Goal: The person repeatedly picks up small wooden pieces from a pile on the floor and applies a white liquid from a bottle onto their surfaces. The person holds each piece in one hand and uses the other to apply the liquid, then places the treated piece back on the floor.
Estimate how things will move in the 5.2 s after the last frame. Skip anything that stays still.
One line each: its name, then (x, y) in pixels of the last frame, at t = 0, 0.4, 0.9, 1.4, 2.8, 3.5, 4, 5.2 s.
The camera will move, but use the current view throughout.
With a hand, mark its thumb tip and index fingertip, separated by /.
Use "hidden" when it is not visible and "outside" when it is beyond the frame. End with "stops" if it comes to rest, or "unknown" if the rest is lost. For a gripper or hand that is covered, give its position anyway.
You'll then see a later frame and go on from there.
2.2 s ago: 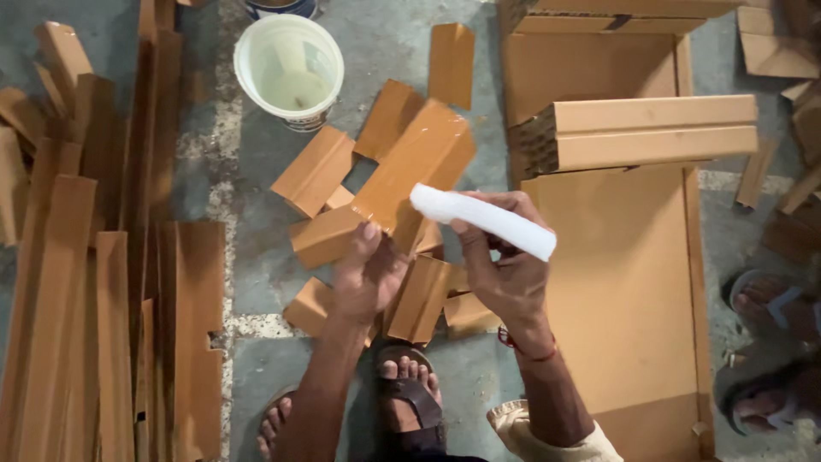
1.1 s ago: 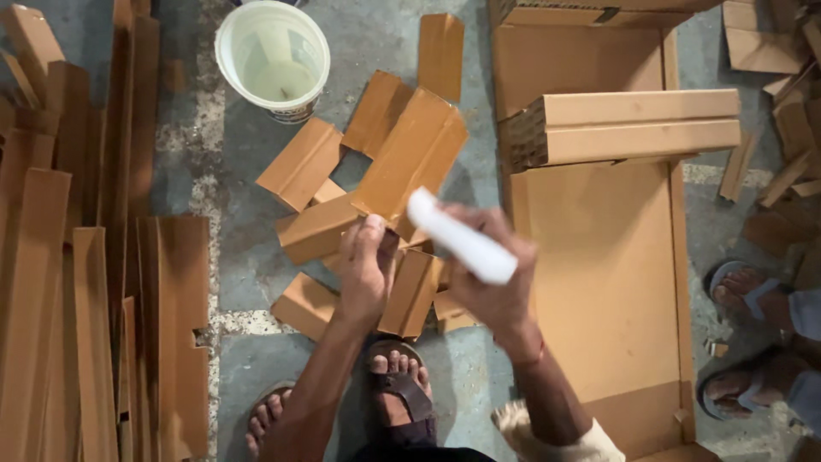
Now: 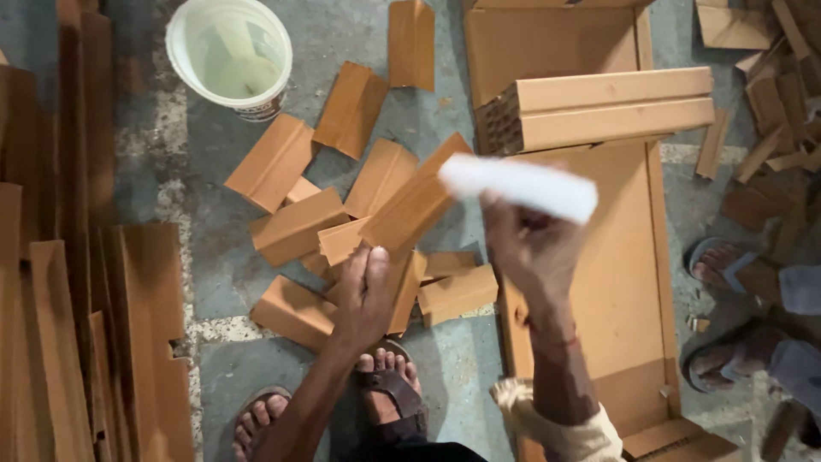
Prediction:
white foam applicator strip: (518, 185) (456, 195) (449, 233) (512, 183) (481, 247) (526, 200) (542, 201) (490, 235)
short brown cardboard angle piece: (417, 199) (410, 219) (420, 213) (421, 220) (395, 202) (401, 207) (397, 200) (390, 188)
left hand: (379, 257)/(386, 257) (384, 265)/(393, 252) (382, 267)/(390, 234) (390, 264)/(397, 277) (349, 256)/(368, 244) (360, 274)/(369, 260) (355, 262)/(365, 240) (355, 257)/(366, 242)
right hand: (483, 197)/(489, 176) (440, 204)/(438, 194) (444, 240)/(438, 206) (482, 180)/(498, 169) (472, 250)/(471, 221) (502, 204)/(518, 187) (507, 200)/(518, 180) (470, 237)/(477, 222)

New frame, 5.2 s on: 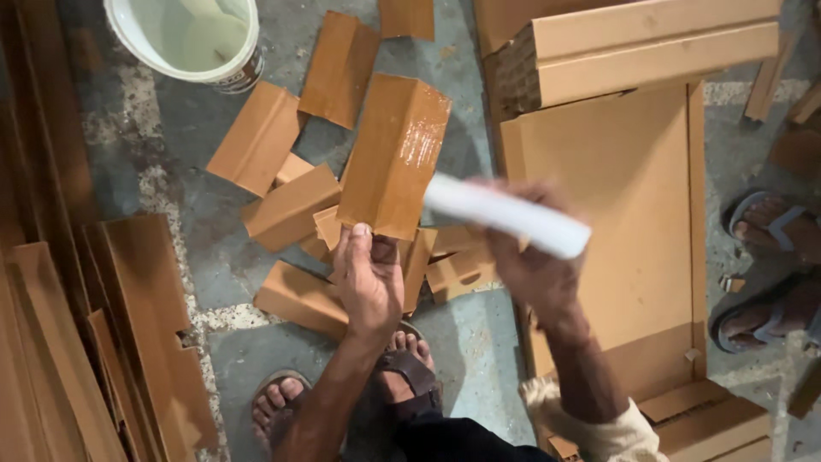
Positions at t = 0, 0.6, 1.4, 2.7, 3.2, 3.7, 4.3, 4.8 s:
white foam applicator strip: (507, 214) (519, 196) (466, 245) (500, 235) (526, 224) (480, 236) (560, 234) (524, 229)
short brown cardboard angle piece: (394, 157) (397, 156) (397, 152) (390, 143) (392, 132) (408, 146) (433, 115) (433, 115)
left hand: (358, 235)/(370, 217) (364, 232)/(373, 221) (354, 222)/(380, 220) (354, 219)/(378, 215) (352, 225)/(372, 226) (359, 220)/(378, 222) (478, 176)/(481, 176) (409, 114)/(409, 79)
right hand: (484, 216)/(491, 199) (489, 197)/(497, 185) (453, 245)/(453, 234) (480, 230)/(482, 211) (507, 215)/(510, 198) (468, 236)/(460, 225) (539, 234)/(549, 220) (506, 233)/(508, 219)

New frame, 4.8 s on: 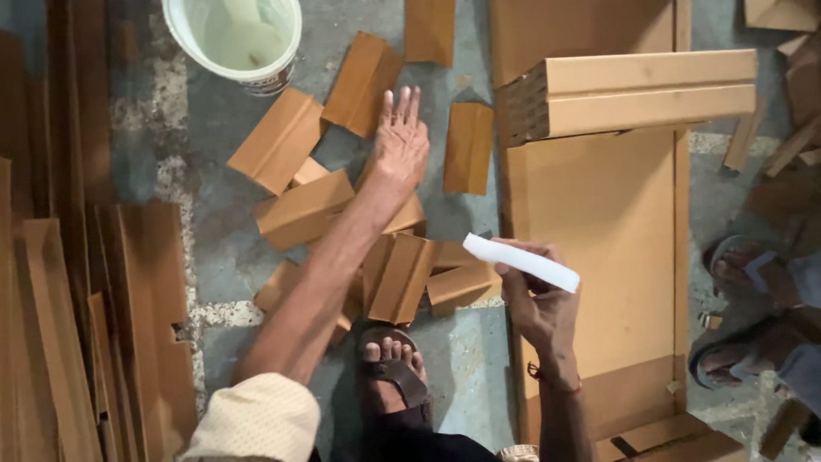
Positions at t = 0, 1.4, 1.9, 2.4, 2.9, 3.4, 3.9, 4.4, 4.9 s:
white foam applicator strip: (521, 262) (207, 33) outside outside (295, 83) (306, 219) (393, 323) (398, 217) (376, 340)
short brown cardboard angle piece: (399, 205) (3, 208) (53, 217) (125, 210) (126, 235) (140, 302) (74, 341) (181, 350) (133, 358)
left hand: (415, 144)/(417, 112) (86, 218)/(134, 187) (114, 204)/(164, 178) (172, 183)/(214, 164) (177, 185)/(236, 179) (223, 200)/(279, 213) (205, 207)/(239, 246) (266, 219)/(292, 250) (238, 215)/(282, 238)
right hand: (504, 264)/(506, 251) (226, 39)/(214, 18) outside outside (302, 35)/(302, 60) (314, 224)/(299, 193) (393, 328)/(371, 304) (369, 224)/(365, 198) (392, 342)/(355, 327)

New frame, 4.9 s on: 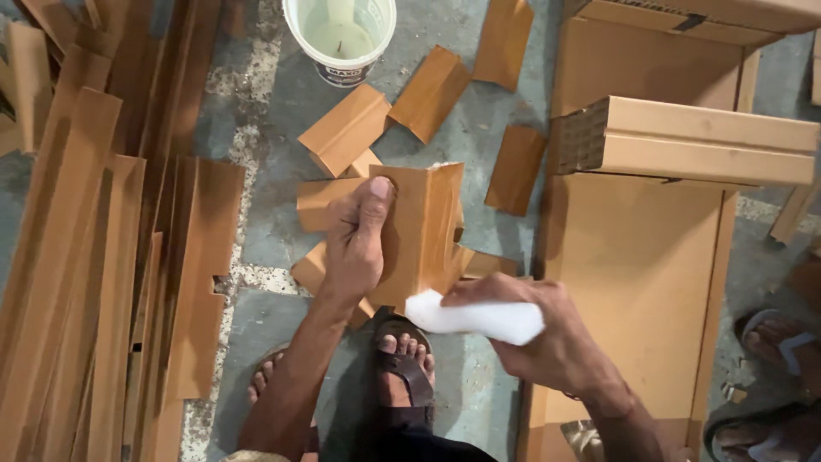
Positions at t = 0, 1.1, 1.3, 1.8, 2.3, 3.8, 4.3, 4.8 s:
white foam applicator strip: (475, 317) (511, 209) (472, 304) (510, 210) (520, 163) (530, 203) (595, 189) (539, 227)
short brown cardboard angle piece: (413, 236) (419, 230) (395, 215) (397, 216) (389, 211) (446, 169) (462, 183) (476, 178)
left hand: (379, 184)/(401, 214) (375, 177)/(389, 206) (351, 179)/(371, 209) (343, 181)/(368, 205) (327, 168)/(359, 189) (427, 246)/(421, 238) (437, 249)/(433, 227) (437, 251)/(449, 206)
right hand: (486, 323)/(460, 301) (520, 208)/(491, 182) (491, 319)/(455, 287) (499, 199)/(495, 182) (523, 161)/(513, 154) (517, 205)/(523, 197) (578, 191)/(597, 184) (532, 226)/(543, 221)

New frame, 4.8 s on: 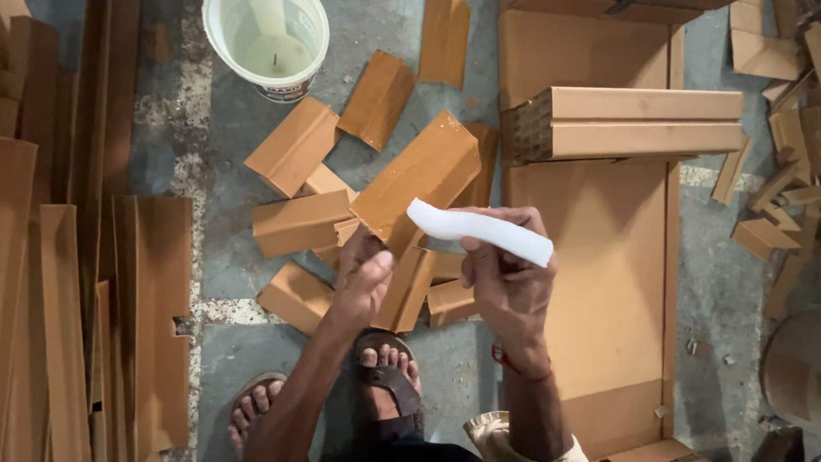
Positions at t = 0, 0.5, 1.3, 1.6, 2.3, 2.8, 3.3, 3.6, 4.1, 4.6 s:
white foam applicator strip: (480, 230) (483, 229) (459, 209) (469, 185) (529, 186) (520, 197) (526, 184) (491, 231) (464, 245) (461, 275)
left hand: (385, 261)/(393, 212) (384, 242)/(402, 225) (402, 243)/(412, 228) (386, 236)/(401, 223) (382, 241)/(395, 226) (374, 238)/(381, 215) (384, 246)/(396, 227) (379, 242)/(389, 227) (380, 247)/(394, 245) (375, 242)/(390, 233)
right hand: (472, 230)/(483, 223) (472, 229)/(484, 224) (447, 210)/(447, 210) (466, 189)/(461, 203) (519, 186)/(525, 175) (510, 198)/(521, 184) (510, 187)/(517, 174) (488, 236)/(477, 219) (468, 247)/(460, 233) (453, 280)/(444, 248)

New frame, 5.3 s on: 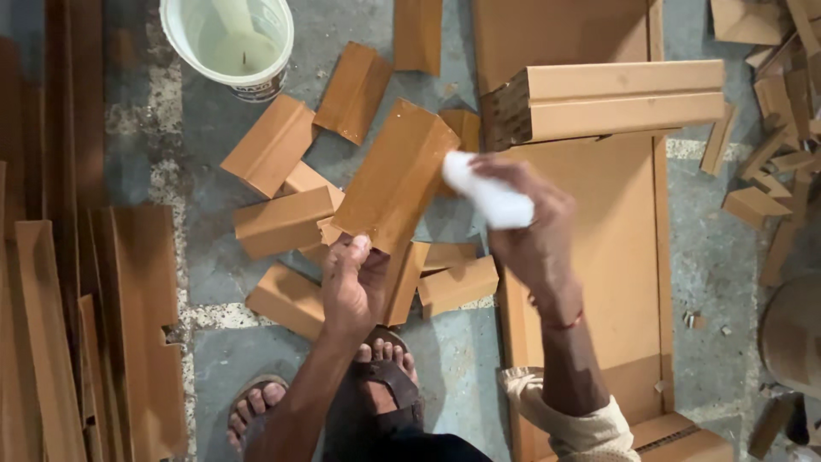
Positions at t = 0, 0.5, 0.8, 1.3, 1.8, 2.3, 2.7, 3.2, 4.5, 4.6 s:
white foam applicator strip: (488, 191) (475, 211) (528, 181) (476, 224) (483, 207) (472, 204) (451, 219) (447, 249) (455, 218) (448, 235)
short brown cardboard angle piece: (395, 176) (392, 175) (376, 167) (371, 165) (374, 168) (393, 182) (388, 183) (386, 174) (395, 159) (402, 159)
left hand: (362, 246)/(372, 225) (364, 240)/(373, 226) (346, 237)/(346, 218) (347, 243)/(350, 228) (350, 245)/(355, 230) (368, 248)/(372, 246) (355, 237)/(377, 238) (354, 235)/(369, 239) (364, 230)/(372, 233) (363, 235)/(375, 231)
right hand: (491, 199)/(478, 170) (451, 212)/(464, 201) (518, 183)/(533, 169) (456, 231)/(472, 225) (460, 211)/(472, 206) (455, 208)/(470, 178) (430, 226)/(427, 198) (441, 261)/(427, 230) (442, 227)/(430, 210) (446, 243)/(432, 226)

